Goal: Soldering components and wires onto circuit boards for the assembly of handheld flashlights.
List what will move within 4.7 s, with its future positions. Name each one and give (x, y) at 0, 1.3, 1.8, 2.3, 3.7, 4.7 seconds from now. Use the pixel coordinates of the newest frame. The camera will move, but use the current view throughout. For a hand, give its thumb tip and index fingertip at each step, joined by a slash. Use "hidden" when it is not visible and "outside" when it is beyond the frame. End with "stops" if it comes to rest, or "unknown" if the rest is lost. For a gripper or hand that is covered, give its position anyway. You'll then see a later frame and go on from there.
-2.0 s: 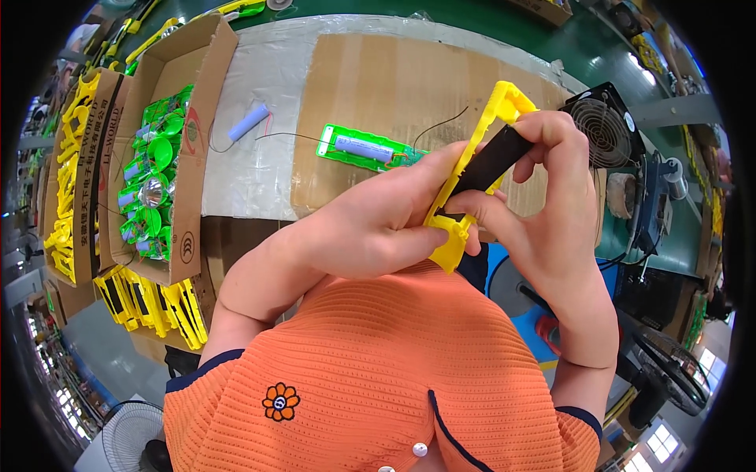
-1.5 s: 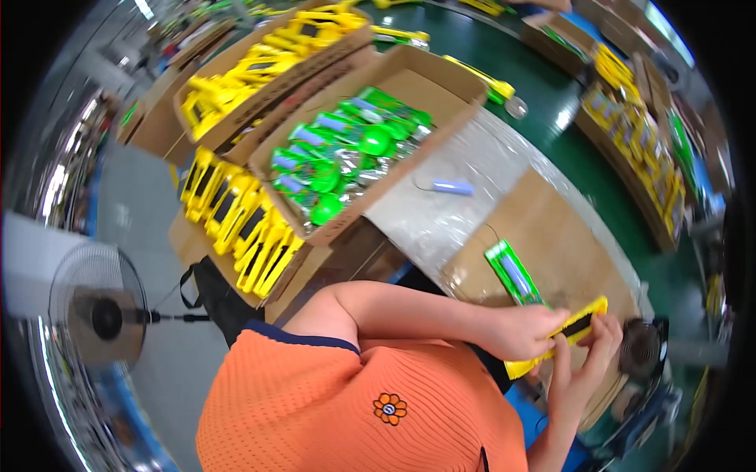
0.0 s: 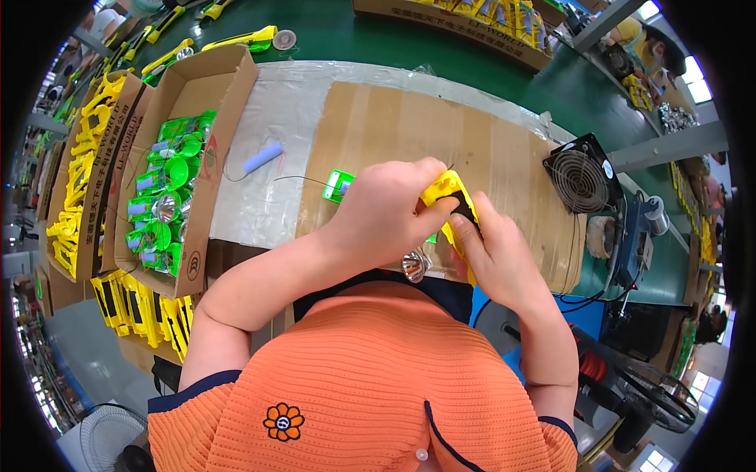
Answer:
yellow flashlight shell with black solar panel: (458, 210) (440, 179) (440, 188) stops
soldering iron: hidden (620, 248) (620, 248) (644, 276) (501, 227) (491, 224)
left hand: (449, 206)/(441, 183) (417, 206)/(422, 174) (409, 195)/(414, 165) (412, 196)/(419, 184) (407, 184)/(410, 184) (403, 185)/(398, 189)
right hand: (458, 217)/(467, 222) (611, 278)/(595, 251) (622, 284)/(616, 263) (645, 306)/(635, 306) (502, 228)/(507, 217) (488, 220)/(491, 215)

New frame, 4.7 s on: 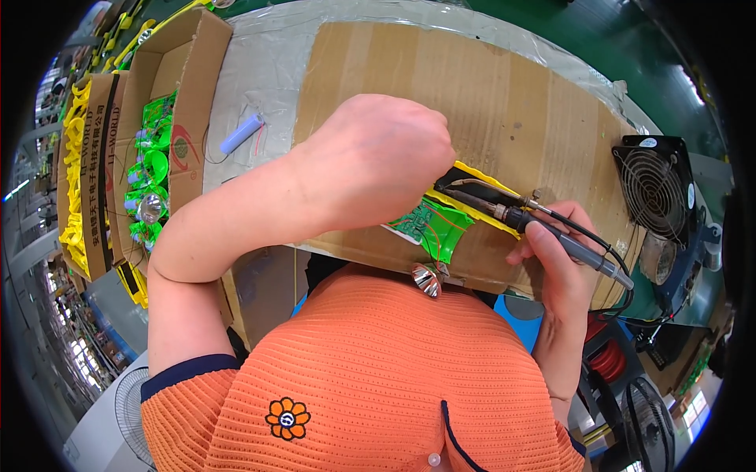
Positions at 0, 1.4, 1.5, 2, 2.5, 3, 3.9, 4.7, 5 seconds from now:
yellow flashlight shell with black solar panel: (467, 191) (467, 191) (467, 191) (467, 191) (494, 201) (512, 217) stops
soldering iron: (534, 225) (565, 242) (566, 244) (560, 245) (580, 254) (563, 239) (575, 242) (563, 236) (587, 239)
left hand: (419, 166)/(413, 169) (416, 163)/(410, 166) (412, 161)/(409, 165) (430, 219)/(429, 215) (474, 205)/(474, 198) (467, 192)/(458, 188) (469, 195)/(456, 190) (476, 192)/(465, 186) (476, 194)/(465, 188)
right hand: (531, 227)/(537, 217) (572, 251)/(575, 243) (572, 252)/(576, 244) (570, 258)/(571, 251) (599, 266)/(597, 254) (565, 251)/(577, 242) (584, 250)/(591, 247) (564, 244)/(576, 238) (599, 249)/(595, 243)

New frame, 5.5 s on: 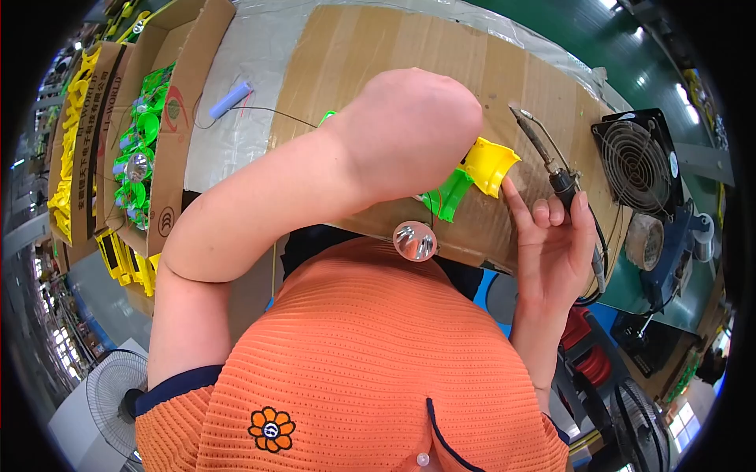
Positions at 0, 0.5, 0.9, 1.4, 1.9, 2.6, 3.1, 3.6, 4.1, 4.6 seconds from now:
yellow flashlight shell with black solar panel: (482, 162) (480, 161) (437, 131) (437, 131) (437, 131) (437, 131) (437, 131) (437, 131) (448, 138) outside
green flashlight shell with circuit board: (444, 195) (444, 195) (444, 195) (375, 154) (428, 183) (428, 183) (428, 183) (428, 183) (416, 176) (515, 13)
soldering iron: (563, 185) (566, 200) (567, 200) (570, 196) (538, 260) (504, 250) (497, 249) (545, 241) (574, 231) (585, 223)
left hand: (445, 137)/(436, 134) (427, 148)/(424, 144) (407, 247)/(435, 237) (486, 241)/(525, 215) (335, 158)/(345, 140) (392, 182)/(400, 173) (394, 182)/(399, 174) (393, 184)/(398, 176) (377, 115)/(406, 98) (457, 18)/outside
right hand: (584, 199)/(572, 205) (584, 214)/(574, 213) (586, 212)/(574, 211) (587, 210)/(574, 217) (555, 271)/(550, 262) (511, 254)/(517, 248) (500, 255)/(510, 250) (559, 257)/(558, 247) (584, 244)/(580, 243) (594, 236)/(582, 244)

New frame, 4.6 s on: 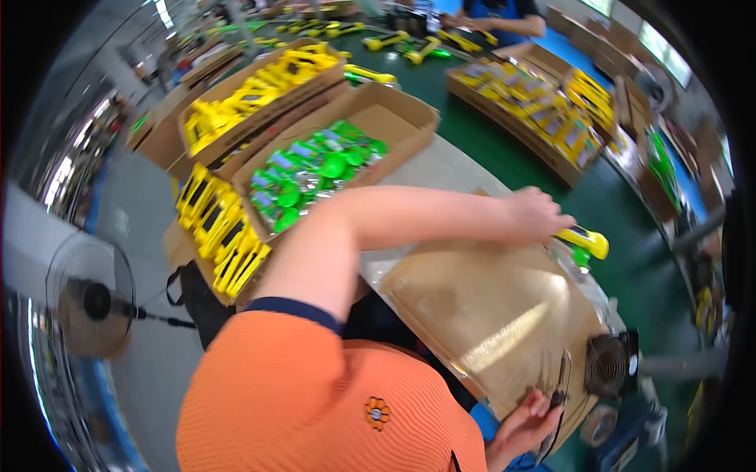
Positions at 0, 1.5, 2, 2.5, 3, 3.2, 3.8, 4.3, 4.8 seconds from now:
yellow flashlight shell with black solar panel: (579, 238) (564, 192) stops
green flashlight shell with circuit board: (579, 254) (552, 198) stops
yellow flashlight shell with black solar panel: hidden (203, 193) (177, 171) (508, 292) (528, 226) (519, 261) (528, 249) stops
yellow flashlight shell with black solar panel: hidden hidden hidden (501, 301) (497, 252) stops
yellow flashlight shell with black solar panel: hidden hidden hidden (507, 302) (493, 288) (493, 288) (477, 292) (498, 281) (498, 281)
yellow flashlight shell with black solar panel: hidden hidden hidden (502, 309) (483, 307) stops
left hand: (546, 243)/(561, 224) (210, 219)/(206, 201) (188, 203)/(173, 178) (475, 286)/(504, 264) (509, 230)/(517, 221) (511, 248)/(516, 236) (451, 300)/(454, 296) (303, 134)/(309, 130) (306, 135)/(324, 120)
right hand: (562, 409)/(551, 412) (573, 400)/(570, 391) (560, 411)/(554, 402) (565, 422)/(550, 424) (564, 415)/(550, 418) (563, 418)/(554, 416) (565, 413)/(553, 416) (571, 410)/(561, 415) (569, 416)/(556, 421)

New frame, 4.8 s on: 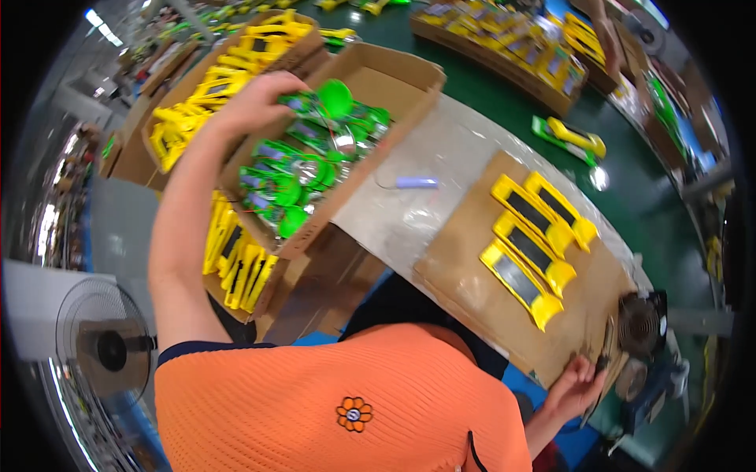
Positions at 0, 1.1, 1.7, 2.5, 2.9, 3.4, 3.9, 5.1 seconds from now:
soldering iron: (604, 360) (549, 366) (534, 351) (533, 352) (577, 360) (580, 358) (566, 327) (556, 333)
green flashlight shell with circuit board: (313, 105) (487, 305) (510, 334) stops
left hand: (287, 114)/(305, 92) (495, 298)/(499, 292) (483, 295)/(487, 293) (485, 297)/(488, 294) (483, 297)/(488, 293) (536, 306)/(542, 296) (498, 258)/(498, 254) (519, 274)/(511, 276)
right hand: (606, 371)/(594, 377) (559, 376)/(559, 367) (537, 355)/(544, 353) (538, 357)/(545, 356) (585, 368)/(582, 365) (588, 367)/(586, 369) (570, 334)/(571, 329) (559, 335)/(562, 334)

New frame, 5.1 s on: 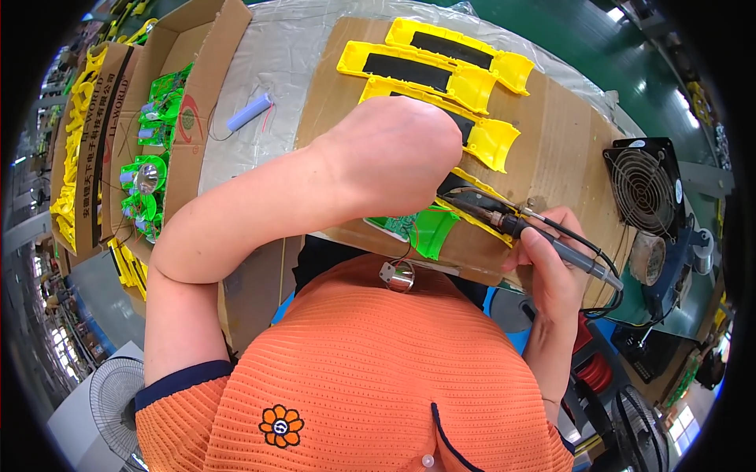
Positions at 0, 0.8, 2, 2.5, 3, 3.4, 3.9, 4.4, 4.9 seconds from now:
soldering iron: (522, 229) (530, 224) (542, 248) (559, 265) (548, 264) (550, 262) (550, 256) (552, 253) (572, 255)
left hand: (429, 162)/(422, 168) (429, 159)/(420, 164) (454, 222)/(462, 214) (469, 206)/(463, 204) (475, 205)/(464, 202) stops
right hand: (527, 231)/(533, 228) (538, 226)/(541, 223) (558, 257)/(554, 251) (564, 272)/(570, 264) (549, 268)/(557, 260) (552, 268)/(562, 258) (552, 265)/(564, 256) (553, 259)/(564, 251) (584, 268)/(579, 257)

